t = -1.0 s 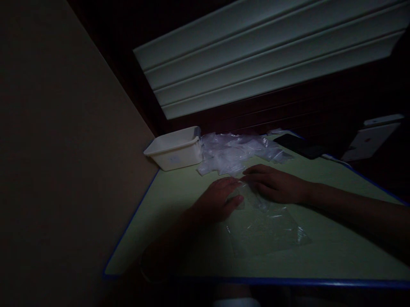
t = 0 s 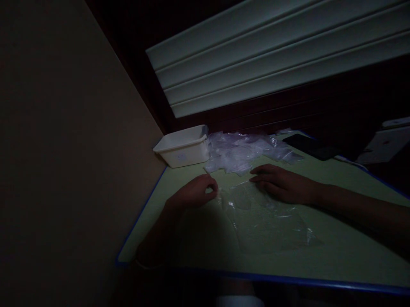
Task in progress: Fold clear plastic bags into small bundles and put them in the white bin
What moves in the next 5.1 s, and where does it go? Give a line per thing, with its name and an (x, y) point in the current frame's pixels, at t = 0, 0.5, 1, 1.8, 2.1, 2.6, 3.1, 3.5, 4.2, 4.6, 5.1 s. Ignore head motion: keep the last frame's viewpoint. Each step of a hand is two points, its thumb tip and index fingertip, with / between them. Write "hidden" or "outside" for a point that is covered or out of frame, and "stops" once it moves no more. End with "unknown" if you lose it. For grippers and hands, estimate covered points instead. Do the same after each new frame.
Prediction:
left hand: (214, 194)/(217, 192) (220, 188)/(219, 189) (238, 182)/(235, 185) (236, 184)/(236, 184) (236, 191)/(241, 181) (240, 197)/(241, 186) stops
right hand: (263, 186)/(250, 183) (264, 193)/(245, 182) (263, 203)/(245, 196) (261, 200)/(246, 190) (260, 198)/(245, 189) (258, 198)/(244, 189) (257, 198)/(244, 190) (261, 203)/(242, 189) (267, 230)/(243, 223) (278, 250)/(254, 249) (265, 211)/(243, 200)

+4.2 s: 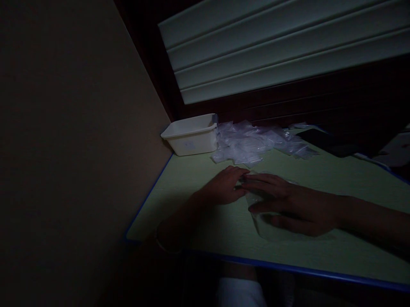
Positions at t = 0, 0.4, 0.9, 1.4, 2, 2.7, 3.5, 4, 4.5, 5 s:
left hand: (247, 191)/(252, 175) (247, 191)/(252, 174) (249, 191)/(251, 176) (248, 192)/(252, 171) (248, 192)/(258, 179) (253, 180)/(249, 173) (252, 177)/(253, 177) (252, 177)/(254, 178) (254, 178)/(255, 167) (257, 174)/(256, 167)
right hand: (275, 222)/(251, 214) (286, 243)/(261, 238) (274, 204)/(252, 192) (270, 191)/(255, 182) (272, 186)/(257, 176) (269, 186)/(260, 186) (268, 173)/(259, 161) (267, 169)/(269, 172) stops

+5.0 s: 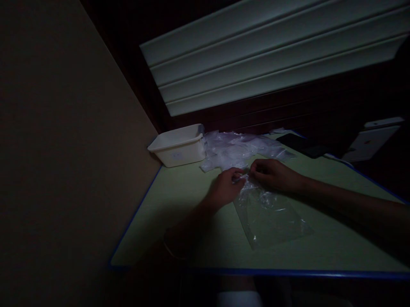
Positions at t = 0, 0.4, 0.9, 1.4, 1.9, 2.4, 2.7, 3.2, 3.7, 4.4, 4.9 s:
clear plastic bag: (269, 211) (268, 211) (269, 215) (256, 185) (243, 172) (248, 177) (248, 175) (248, 174) (246, 171) (248, 171) (254, 180)
left hand: (244, 179)/(243, 172) (248, 178)/(244, 172) (247, 185)/(247, 189) (234, 171)/(234, 175) (224, 165)/(226, 167) (230, 173)/(228, 176) (228, 172)/(227, 176) (228, 171)/(227, 172) (227, 168)/(224, 168) (223, 168)/(222, 164) (230, 169)/(231, 167)
right hand: (252, 174)/(253, 177) (248, 178)/(247, 171) (248, 182)/(244, 173) (264, 157)/(259, 168) (262, 168)/(255, 165) (264, 171)/(260, 170) (263, 168)/(260, 169) (263, 167)/(260, 170) (264, 168)/(258, 165) (268, 161)/(264, 158) (269, 149)/(265, 154)

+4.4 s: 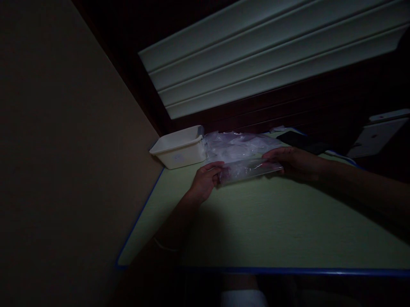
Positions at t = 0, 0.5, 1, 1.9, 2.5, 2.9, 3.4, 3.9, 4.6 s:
clear plastic bag: (248, 171) (254, 179) (271, 208) (269, 202) (272, 204) (272, 206) (262, 202) (260, 201) (245, 192)
left hand: (224, 168)/(222, 164) (230, 170)/(231, 168) (248, 186)/(251, 185) (247, 178)/(244, 177) (249, 179)/(240, 175) (246, 175)/(240, 176) (237, 168)/(232, 170) (236, 168)/(231, 169) (223, 161)/(218, 160)
right hand: (268, 160)/(264, 157) (268, 148)/(264, 154) (259, 192)/(266, 198) (255, 185)/(258, 189) (254, 186)/(259, 190) (254, 188)/(259, 193) (255, 190)/(261, 196) (255, 190)/(264, 198) (261, 195)/(271, 205)

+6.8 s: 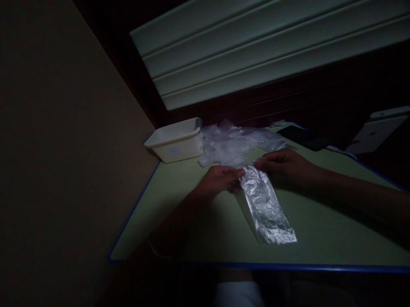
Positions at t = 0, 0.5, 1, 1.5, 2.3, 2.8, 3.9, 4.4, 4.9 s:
clear plastic bag: (265, 205) (259, 195) (259, 193) (248, 176) (234, 161) (252, 178) (254, 180) (254, 180) (256, 202)
left hand: (247, 172)/(245, 178) (249, 177)/(246, 181) (250, 177)/(248, 179) (241, 167)/(240, 169) (223, 156)/(223, 157) (245, 168)/(243, 170) (241, 168)/(240, 170) (242, 168)/(241, 170) (249, 184)/(248, 187)
right hand: (254, 166)/(257, 173) (256, 162)/(257, 167) (256, 161)/(258, 168) (251, 176)/(256, 183) (252, 174)/(255, 179) unknown

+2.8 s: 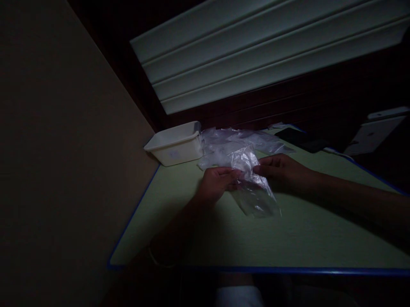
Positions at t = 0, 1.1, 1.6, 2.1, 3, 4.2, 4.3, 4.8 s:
clear plastic bag: (250, 181) (252, 183) (253, 183) (255, 205) (253, 214) (248, 179) stops
left hand: (243, 171)/(241, 173) (239, 171)/(239, 173) (240, 172)/(240, 173) (247, 187)/(246, 190) (247, 195)/(245, 198) (238, 171)/(237, 172) (238, 170)/(237, 171) (242, 175)/(242, 178)

